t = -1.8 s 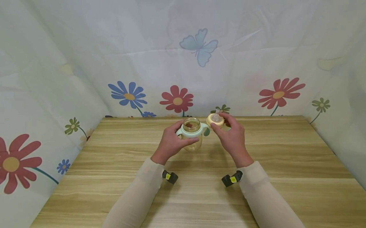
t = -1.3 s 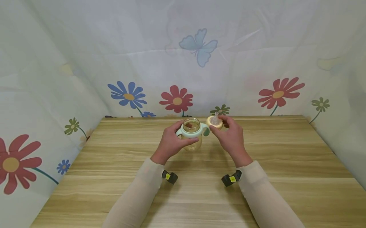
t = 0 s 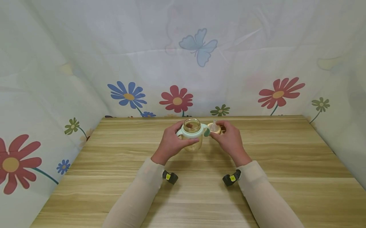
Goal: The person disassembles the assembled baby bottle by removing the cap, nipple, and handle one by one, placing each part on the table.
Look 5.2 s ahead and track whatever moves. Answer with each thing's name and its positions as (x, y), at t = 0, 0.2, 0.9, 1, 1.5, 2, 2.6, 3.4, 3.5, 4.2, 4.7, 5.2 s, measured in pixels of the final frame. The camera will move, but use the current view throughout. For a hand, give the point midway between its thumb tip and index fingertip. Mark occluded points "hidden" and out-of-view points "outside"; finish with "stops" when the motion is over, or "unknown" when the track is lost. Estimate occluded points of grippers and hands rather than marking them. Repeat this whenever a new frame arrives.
clear nipple with yellow screw ring: (214, 128) (215, 129) (215, 132) (215, 133) (214, 135) (213, 138) stops
right hand: (209, 128) (209, 129) (208, 131) (207, 132) (207, 134) (207, 136) (208, 139) (207, 139) (207, 138) (208, 132) (208, 128) (209, 126)

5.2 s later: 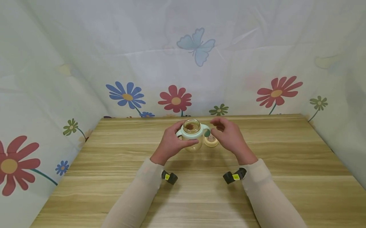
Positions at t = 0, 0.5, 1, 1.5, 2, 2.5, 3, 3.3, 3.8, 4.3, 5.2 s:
mint green bottle handle ring: (192, 130) (192, 131) (192, 131) (192, 130) (192, 129) (193, 127) (194, 126) (193, 125) (195, 121) (196, 120) (201, 117)
right hand: (207, 126) (205, 126) (201, 127) (200, 127) (201, 127) (202, 126) (202, 124) (203, 122) (205, 120) (206, 119) (212, 117)

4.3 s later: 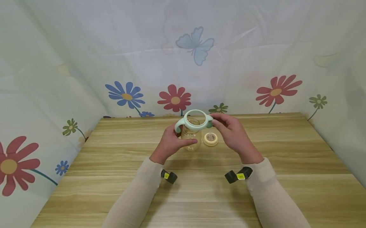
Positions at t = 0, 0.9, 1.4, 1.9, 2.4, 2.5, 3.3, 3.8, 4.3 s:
clear yellowish baby bottle body: (192, 134) (190, 133) (188, 131) stops
mint green bottle handle ring: (196, 119) (200, 116) (204, 115) (209, 114) (212, 114) stops
left hand: (190, 131) (189, 128) (187, 126) stops
right hand: (206, 118) (211, 116) (214, 116) (218, 115) (222, 114) (222, 114) (225, 114) (225, 116) (224, 117)

